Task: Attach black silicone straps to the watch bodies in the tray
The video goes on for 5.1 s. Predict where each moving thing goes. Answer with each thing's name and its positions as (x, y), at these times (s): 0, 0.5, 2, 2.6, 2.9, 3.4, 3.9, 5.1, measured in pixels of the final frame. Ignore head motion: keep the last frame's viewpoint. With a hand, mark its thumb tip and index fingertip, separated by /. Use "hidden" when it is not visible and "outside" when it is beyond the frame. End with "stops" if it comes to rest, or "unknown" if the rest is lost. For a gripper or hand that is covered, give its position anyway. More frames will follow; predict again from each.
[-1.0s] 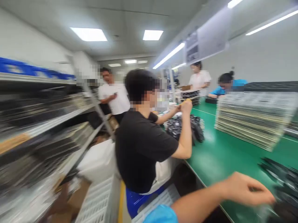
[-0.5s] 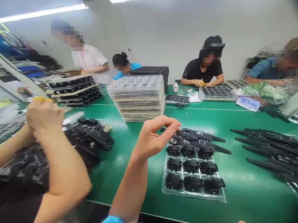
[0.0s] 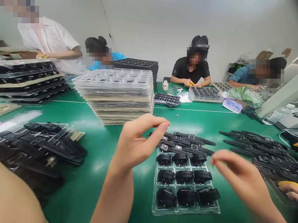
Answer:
black smartwatch with silicone strap: (194, 148) (195, 149) (198, 154) (207, 138) (207, 142) (207, 141) (206, 140) (202, 145)
left hand: (164, 126)/(170, 128) (155, 125)/(161, 129) (192, 124)/(194, 129) (203, 138)/(200, 143) (205, 147)/(205, 129) (205, 138)/(205, 129) (202, 137)/(202, 130) (215, 144)/(207, 134)
right hand: (214, 156)/(210, 156) (193, 147)/(196, 146) (199, 141)/(187, 145) (221, 128)/(213, 136) (209, 132)/(204, 137) (220, 128)/(205, 129) (213, 131)/(203, 138) (210, 131)/(199, 127)

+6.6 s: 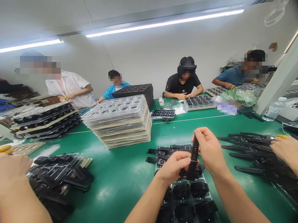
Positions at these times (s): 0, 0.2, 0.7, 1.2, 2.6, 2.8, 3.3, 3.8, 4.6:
black smartwatch with silicone strap: (193, 167) (194, 168) (195, 167) (181, 150) (178, 151) (185, 151) (183, 153) (185, 155) (180, 151)
left hand: (193, 161)/(198, 168) (194, 162)/(199, 169) (195, 163)/(200, 170) (181, 150)/(183, 143) (168, 150)/(174, 136) (181, 156)/(181, 152) (183, 151)/(185, 145) (183, 157)/(185, 152) (178, 148)/(178, 140)
right hand: (194, 129)/(195, 137) (196, 128)/(196, 135) (195, 128)/(195, 135) (181, 141)/(181, 146) (178, 147)/(176, 148) (185, 143)/(184, 145) (182, 146)/(179, 149) (191, 147)/(184, 147) (187, 145)/(180, 145)

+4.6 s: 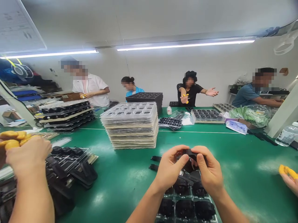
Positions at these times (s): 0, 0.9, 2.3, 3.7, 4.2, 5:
left hand: (189, 156)/(189, 149) (191, 160)/(188, 147) (191, 156)/(189, 149) (190, 165)/(200, 159) (168, 154)/(173, 153) (166, 155)/(171, 157)
right hand: (198, 155)/(191, 154) (196, 154)/(189, 147) (194, 152)/(192, 150) (196, 156)/(196, 154) (194, 172)/(192, 171) unknown

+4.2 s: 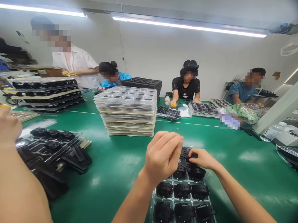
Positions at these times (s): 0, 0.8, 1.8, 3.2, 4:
black smartwatch with silicone strap: (189, 149) hidden (201, 146) (277, 147) (244, 155)
left hand: (179, 143)/(185, 142) (177, 144)/(183, 146) (165, 124)/(165, 126) (195, 153)/(199, 146) (183, 134)/(184, 133)

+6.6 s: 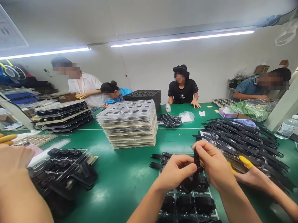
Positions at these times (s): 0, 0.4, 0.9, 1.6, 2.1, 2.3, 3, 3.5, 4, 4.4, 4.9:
black smartwatch with silicone strap: (194, 175) (201, 176) (201, 175) (201, 175) (189, 152) (191, 150) (177, 153) (190, 156) (190, 155) (190, 158) (193, 159)
left hand: (199, 165)/(202, 167) (201, 165)/(208, 176) (201, 166)/(208, 176) (202, 166)/(208, 176) (186, 158)/(189, 147) (185, 158)/(191, 152) (177, 148)/(176, 148) (182, 161)/(182, 143) (186, 157)/(186, 145) (186, 158)/(188, 151) (186, 159)/(188, 150)
right hand: (196, 146)/(193, 152) (204, 136)/(201, 140) (203, 135)/(201, 139) (204, 135)/(201, 138) (193, 145)/(188, 152) (194, 143)/(188, 147) (182, 160)/(177, 146) (189, 150)/(186, 152) (188, 150)/(185, 154) (191, 153)/(193, 136) (202, 148)/(194, 151)

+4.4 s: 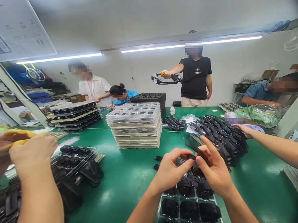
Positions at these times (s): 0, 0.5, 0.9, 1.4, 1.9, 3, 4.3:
black smartwatch with silicone strap: (196, 161) (198, 162) (194, 161) (195, 161) (193, 161) (193, 162) (202, 161)
left hand: (191, 160)/(193, 154) (191, 162)/(193, 153) (192, 163)/(192, 148) (193, 161)/(192, 151) (193, 161)/(192, 150) (194, 161)/(191, 153) (191, 161)/(196, 159)
right hand: (197, 156)/(199, 139) (207, 152)/(200, 154) (197, 153)/(191, 152) (199, 155)/(192, 153) (198, 154)/(189, 149) (196, 155)/(188, 151) (191, 157)/(191, 150)

